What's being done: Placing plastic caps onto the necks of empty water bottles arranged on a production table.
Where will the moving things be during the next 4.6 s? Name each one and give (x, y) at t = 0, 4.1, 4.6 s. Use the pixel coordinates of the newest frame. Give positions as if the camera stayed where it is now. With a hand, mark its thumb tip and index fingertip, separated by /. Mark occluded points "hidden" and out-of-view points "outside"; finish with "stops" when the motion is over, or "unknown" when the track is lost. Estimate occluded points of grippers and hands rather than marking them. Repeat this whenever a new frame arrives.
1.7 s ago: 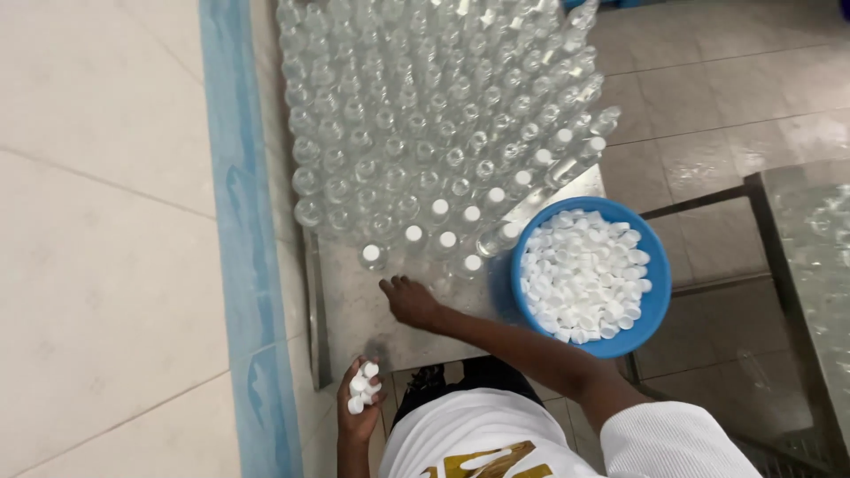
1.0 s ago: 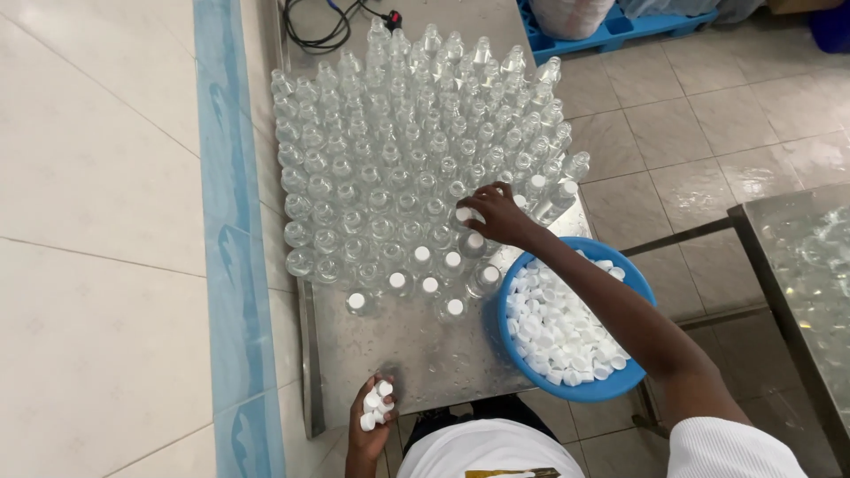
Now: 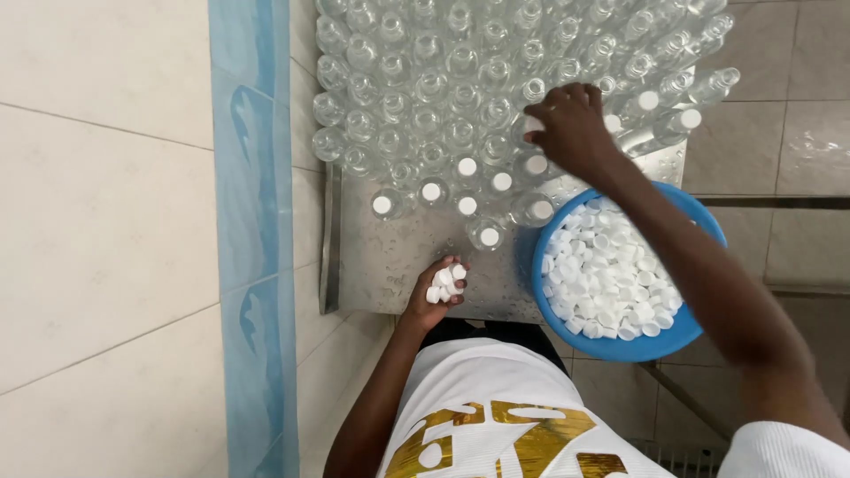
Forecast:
handful of white caps: (446, 283) (430, 272) (442, 276)
left hand: (451, 259)/(458, 260) (427, 251)/(439, 255) (448, 250)/(452, 256)
right hand: (522, 142)/(520, 123) (484, 143)/(485, 135) (479, 144)/(479, 143)

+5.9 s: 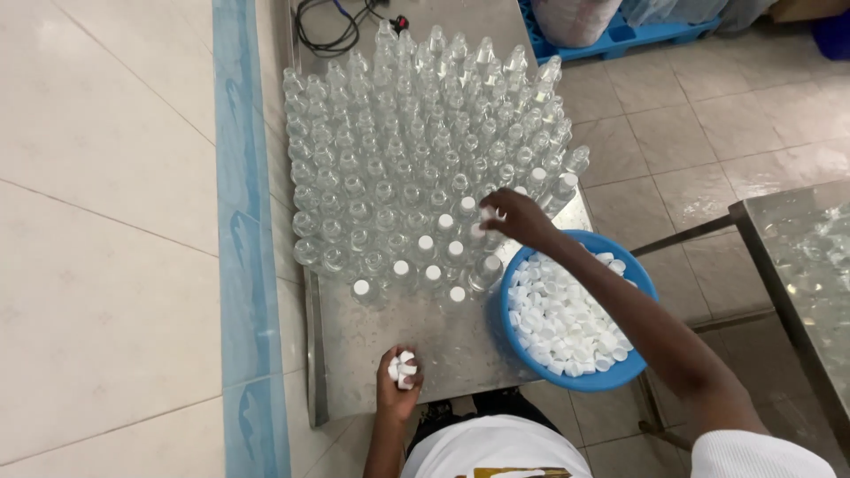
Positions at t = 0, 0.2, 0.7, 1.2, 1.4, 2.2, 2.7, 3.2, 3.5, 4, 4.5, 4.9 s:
handful of white caps: (402, 369) (389, 379) (397, 362) (419, 354) (424, 343) (407, 367) (387, 381) (394, 367) (398, 366) (418, 349) (417, 376) (389, 383)
white bottle cap: (487, 212) (488, 192) stops
white bottle cap: hidden hidden hidden hidden hidden (420, 265) (436, 193) stops
white bottle cap: hidden hidden hidden hidden hidden hidden hidden hidden hidden hidden (413, 316) (417, 210)
left hand: (397, 347)/(400, 348) (382, 356)/(385, 357) (392, 344)/(395, 347) (411, 334)/(415, 337) (417, 324)/(422, 328) (405, 344)/(410, 347) (380, 361)/(384, 362) (389, 347)/(394, 349) (393, 347)/(397, 349) (405, 318)/(429, 328) (402, 343)/(430, 356) (383, 362)/(393, 363)
right hand: (478, 230)/(480, 211) (483, 207)/(482, 184) (483, 193)/(478, 191) (486, 196)/(481, 196) (478, 219)/(473, 203) (433, 277)/(418, 261) (440, 206)/(437, 191) (435, 194)/(436, 196) (440, 195)/(434, 197) (431, 262)/(423, 251) (417, 309)/(407, 305) (415, 204)/(413, 206)

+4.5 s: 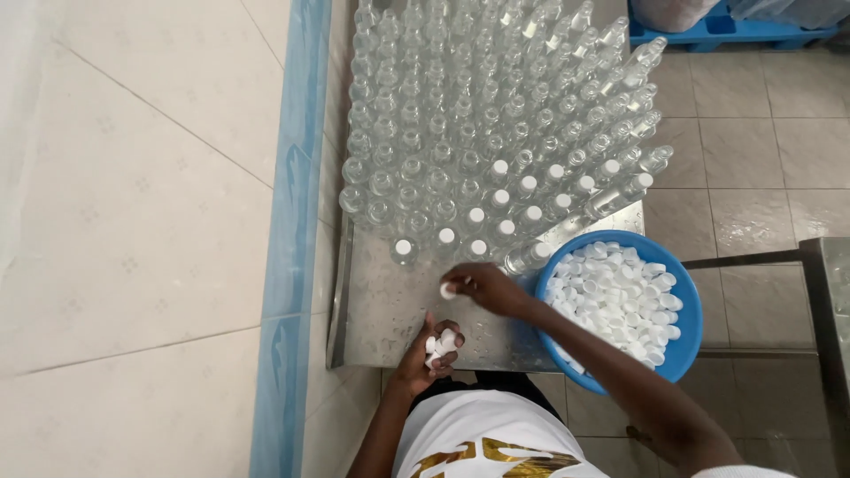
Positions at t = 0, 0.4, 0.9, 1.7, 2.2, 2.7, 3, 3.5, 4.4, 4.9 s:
handful of white caps: (440, 347) (409, 347) (423, 339) (440, 346) (416, 348) (418, 349) (429, 332) (435, 341) (400, 355) (405, 331)
white bottle cap: (449, 288) (472, 180) stops
white bottle cap: hidden hidden hidden (451, 326) (447, 202) stops
white bottle cap: hidden hidden hidden hidden hidden hidden hidden (447, 316) (420, 214) (419, 216)
left hand: (430, 311)/(456, 330) (406, 325)/(416, 328) (422, 316)/(431, 320) (447, 320)/(457, 318) (420, 328)/(432, 317) (420, 328)/(431, 317) (432, 309)/(448, 306) (440, 308)/(456, 312) (395, 326)/(406, 333) (405, 301)/(418, 300)
right hand: (452, 281)/(442, 275) (470, 173)/(466, 175) (465, 184)/(465, 187) (449, 330)/(442, 318) (440, 211)/(438, 198) (442, 207)/(441, 201) (444, 205)/(442, 201) (448, 325)/(438, 310) (415, 218)/(415, 217) (414, 223)/(413, 219)

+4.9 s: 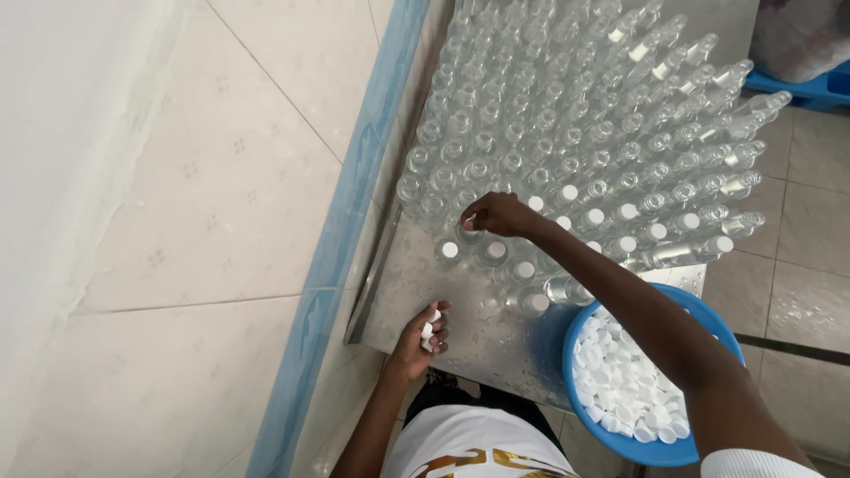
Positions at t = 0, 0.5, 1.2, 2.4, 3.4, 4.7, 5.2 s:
handful of white caps: (429, 332) (445, 336) (437, 359) (434, 333) (446, 354) (422, 346) (431, 310)
white bottle cap: hidden (460, 326) (502, 194) (502, 181) (502, 188) stops
white bottle cap: hidden hidden hidden hidden (455, 293) (467, 194) (467, 194)
left hand: (436, 303)/(449, 305) (456, 316)/(473, 306) (439, 326)/(457, 330) (438, 305)/(447, 312) (429, 308)/(462, 314) (409, 308)/(435, 314) (429, 304)/(434, 282)
right hand: (464, 227)/(463, 223) (473, 264)/(469, 251) (498, 206)/(496, 189) (491, 182)/(497, 184) (460, 284)/(448, 287) (460, 198)/(461, 195) (462, 198)/(462, 194)

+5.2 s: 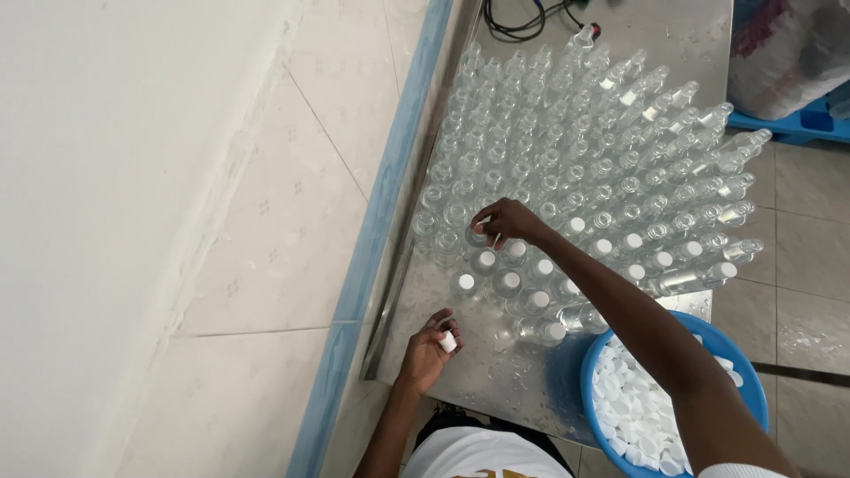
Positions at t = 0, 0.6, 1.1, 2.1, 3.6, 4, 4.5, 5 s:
handful of white caps: (448, 341) (454, 370) hidden hidden hidden hidden hidden hidden
white bottle cap: hidden (456, 350) (447, 238) stops
white bottle cap: hidden hidden (439, 364) (434, 329) (485, 204) stops
left hand: (446, 336)/(450, 313) (455, 344)/(461, 320) (441, 366)/(438, 329) (426, 323)/(429, 305) (431, 343)/(437, 339) (481, 350)/(489, 352) (629, 375)/(627, 347) (684, 353)/(643, 331)
right hand: (475, 231)/(474, 228) (455, 358)/(455, 347) (441, 251)/(442, 230) (441, 281)/(435, 259) (479, 204)/(480, 204) (476, 209)/(476, 196) (671, 399)/(701, 382) (667, 391)/(716, 382)

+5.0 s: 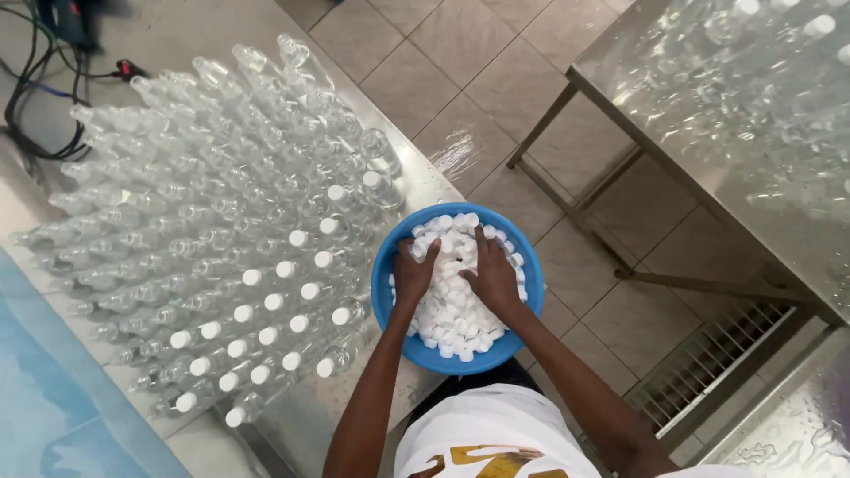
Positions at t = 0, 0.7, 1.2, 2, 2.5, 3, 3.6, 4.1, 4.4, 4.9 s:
handful of white caps: hidden (428, 276) (410, 296) (391, 386) (328, 443) (311, 442) (309, 442) (311, 438) (310, 444) (307, 445)
white bottle cap: hidden hidden hidden (351, 330) (176, 384) (177, 383) (165, 399) stops
white bottle cap: hidden hidden hidden hidden hidden hidden hidden (279, 420) (231, 281) (236, 272)
left hand: (437, 239)/(415, 243) (431, 259)/(428, 258) (399, 265)/(410, 270) (370, 356)/(391, 357) (298, 426)/(316, 415) (281, 427)/(297, 419) (277, 428)/(296, 422) (283, 418)/(303, 410) (282, 425)/(299, 421) (279, 429)/(295, 427)
right hand: (459, 273)/(477, 228) (433, 303)/(436, 262) (458, 279)/(453, 263) (346, 349)/(335, 319) (177, 398)/(164, 383) (162, 401)/(177, 382) (240, 438)/(226, 428) (270, 424)/(267, 412) (227, 287)/(224, 281) (232, 280)/(236, 275)

